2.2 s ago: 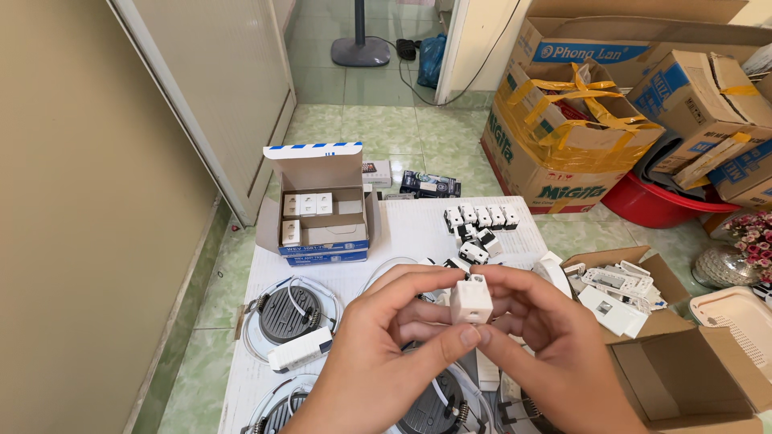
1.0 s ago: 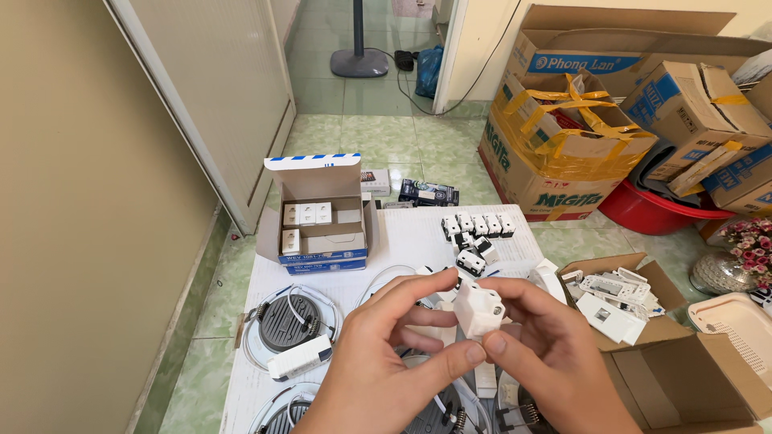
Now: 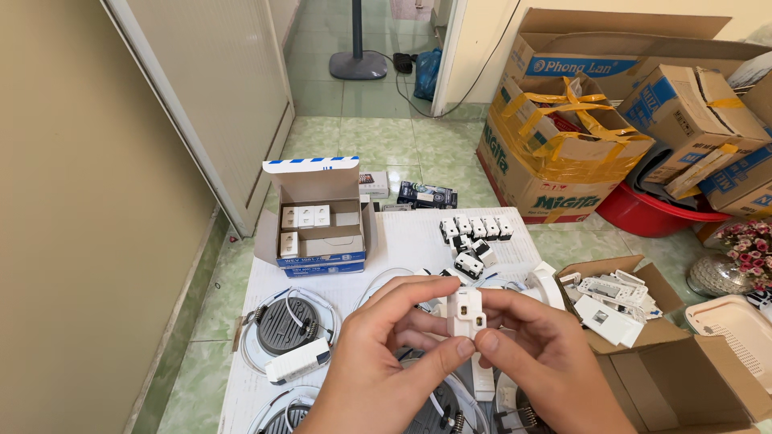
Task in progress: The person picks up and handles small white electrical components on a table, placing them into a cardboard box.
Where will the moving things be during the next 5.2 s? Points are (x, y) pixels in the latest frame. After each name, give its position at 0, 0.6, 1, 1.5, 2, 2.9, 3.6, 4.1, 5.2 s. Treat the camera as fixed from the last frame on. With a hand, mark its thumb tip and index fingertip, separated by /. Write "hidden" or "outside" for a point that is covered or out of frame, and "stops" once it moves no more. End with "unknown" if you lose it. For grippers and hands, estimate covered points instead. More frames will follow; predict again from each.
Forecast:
white socket module: (467, 313) (466, 315) (471, 320) (475, 326) (473, 306) (469, 315) (464, 312) stops
left hand: (468, 340)/(460, 286) (473, 342)/(459, 283) (476, 351)/(467, 291) (479, 358)/(472, 299) (471, 339)/(458, 283) (464, 343)/(461, 289) (462, 339)/(446, 285) (460, 334)/(450, 289) (459, 331)/(449, 289)
right hand: (480, 335)/(469, 297) (467, 342)/(466, 294) (484, 339)/(460, 295) (482, 336)/(467, 303) (472, 337)/(471, 281) (464, 341)/(470, 281) (460, 336)/(469, 281) stops

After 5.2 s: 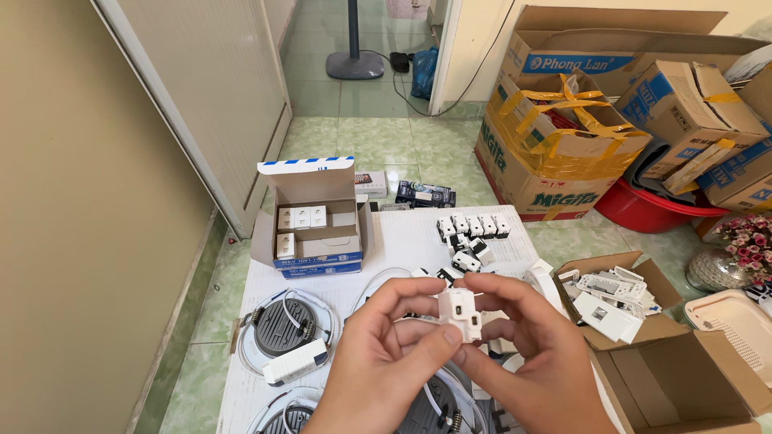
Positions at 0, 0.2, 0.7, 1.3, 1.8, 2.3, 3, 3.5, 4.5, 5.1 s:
white socket module: (460, 315) (459, 317) (456, 314) (460, 315) (461, 315) (459, 315) (458, 319) (387, 294) (289, 245) (294, 247)
left hand: (455, 331)/(446, 289) (456, 331)/(446, 290) (468, 341)/(453, 285) (454, 333)/(452, 285) (446, 323)/(450, 281) (436, 314)/(454, 286) (449, 333)/(466, 290) (363, 310)/(372, 274) (281, 268)/(272, 235) (281, 258)/(280, 237)
right hand: (453, 340)/(462, 282) (453, 341)/(460, 284) (456, 338)/(463, 287) (451, 339)/(458, 281) (448, 344)/(463, 283) (451, 339)/(469, 282) (449, 343)/(469, 286) (399, 321)/(388, 263) (304, 263)/(302, 254) (350, 200)/(355, 186)

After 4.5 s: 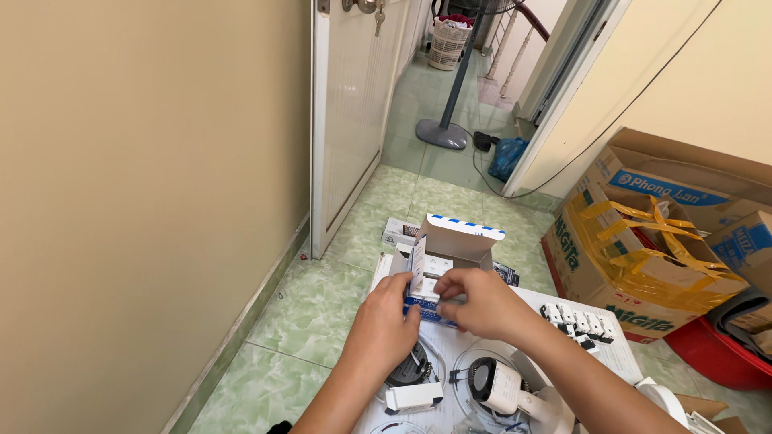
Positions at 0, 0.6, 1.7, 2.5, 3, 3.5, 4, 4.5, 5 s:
blue and white carton of sockets: (449, 275) (451, 283) (448, 285) (447, 283) (447, 283) (445, 287) (439, 286) (510, 243) (457, 299)
empty blue and white carton: (431, 316) (431, 316) (431, 316) (431, 316) (431, 316) (431, 316) (424, 316) (434, 285) (420, 259)
left hand: (414, 305)/(411, 272) (421, 296)/(422, 277) (421, 315)/(427, 308) (410, 321)/(421, 310) (406, 322)/(419, 311) (417, 319)/(414, 324) (397, 282)/(380, 264) (396, 282)/(396, 284) (379, 262)/(379, 274)
right hand: (441, 307)/(438, 298) (494, 265)/(497, 253) (475, 280)/(472, 247) (480, 309)/(466, 291) (480, 309)/(466, 292) (474, 321)/(465, 301) (450, 327)/(452, 254) (508, 279)/(529, 222) (465, 328)/(467, 267)

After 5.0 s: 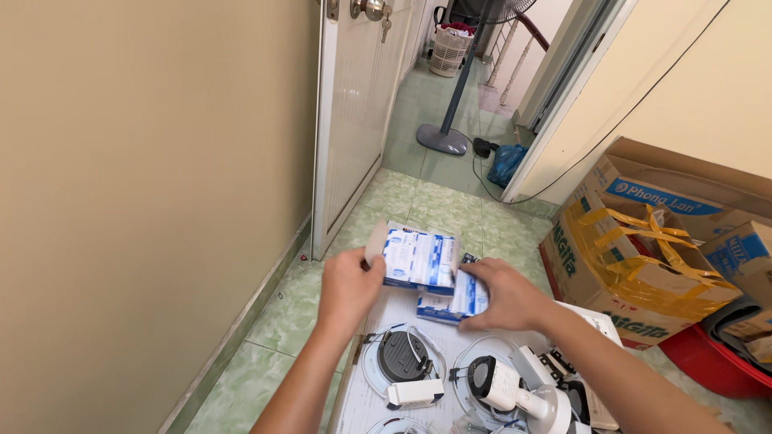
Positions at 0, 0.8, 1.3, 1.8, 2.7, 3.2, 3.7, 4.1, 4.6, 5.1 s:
blue and white carton of sockets: (455, 299) (446, 323) hidden hidden (450, 322) stops
empty blue and white carton: (420, 258) (439, 291) (453, 292) (458, 293) (457, 282) stops
white and black switch module: hidden hidden hidden hidden hidden hidden hidden hidden (574, 334) (610, 385)
left hand: (379, 261)/(379, 272) (410, 282)/(405, 295) (409, 280)/(411, 278) (434, 295)/(419, 265) (424, 316)/(414, 277) (419, 315)/(408, 277) (427, 286)/(389, 284) (444, 297)/(416, 310) (513, 352)/(490, 361) (642, 425)/(617, 364)
right hand: (461, 327)/(464, 268) (452, 317)/(441, 268) (475, 260)/(479, 237) (482, 273)/(503, 236) (476, 329)/(468, 293) (465, 336)/(459, 298) (563, 323)/(555, 308) (569, 338)/(559, 327) (589, 352)/(583, 333) (609, 419)/(624, 395)

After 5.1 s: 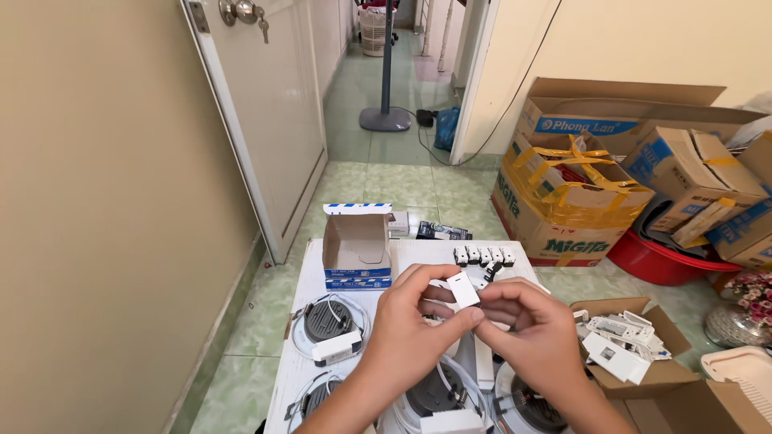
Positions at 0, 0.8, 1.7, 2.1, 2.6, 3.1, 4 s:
white and black switch module: (462, 291) (490, 277) (461, 262) (481, 256) (471, 274) (476, 272) (477, 274)
left hand: (475, 312)/(461, 272) (494, 295)/(486, 252) (458, 276)/(455, 240) (480, 272)/(475, 235) (469, 289)/(461, 251) (475, 285)/(468, 257) (477, 289)/(470, 259)
right hand: (472, 317)/(481, 296) (493, 287)/(477, 251) (466, 280)/(454, 243) (484, 280)/(476, 252) (474, 298)/(472, 260) (476, 299)/(477, 260) (483, 288)/(473, 268)

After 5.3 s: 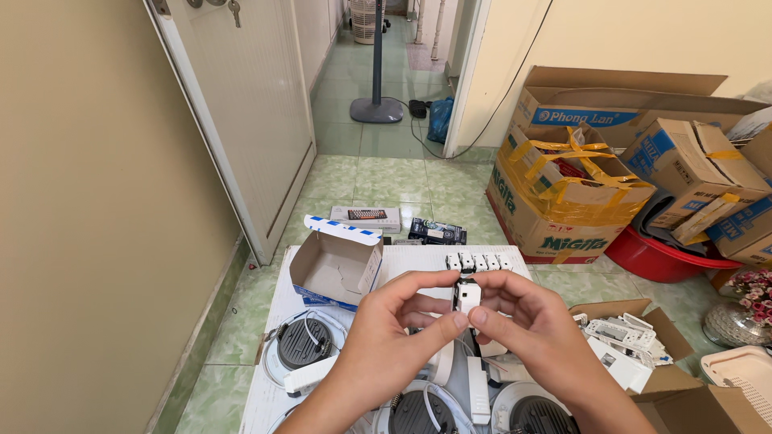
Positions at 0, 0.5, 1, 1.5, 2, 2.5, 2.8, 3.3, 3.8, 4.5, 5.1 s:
left hand: (464, 316)/(459, 277) (465, 313)/(458, 280) (467, 317)/(464, 280) (461, 316)/(462, 274) (465, 318)/(459, 272) (465, 325)/(466, 276) (463, 324)/(467, 275) (461, 314)/(450, 277) (458, 312)/(452, 277) (448, 305)/(442, 283) (455, 311)/(446, 282)
right hand: (472, 312)/(464, 281) (466, 322)/(460, 281) (473, 309)/(457, 286) (469, 317)/(460, 279) (463, 326)/(459, 273) (461, 331)/(463, 276) (462, 328)/(463, 278) (458, 326)/(461, 277) (453, 330)/(460, 276) stops

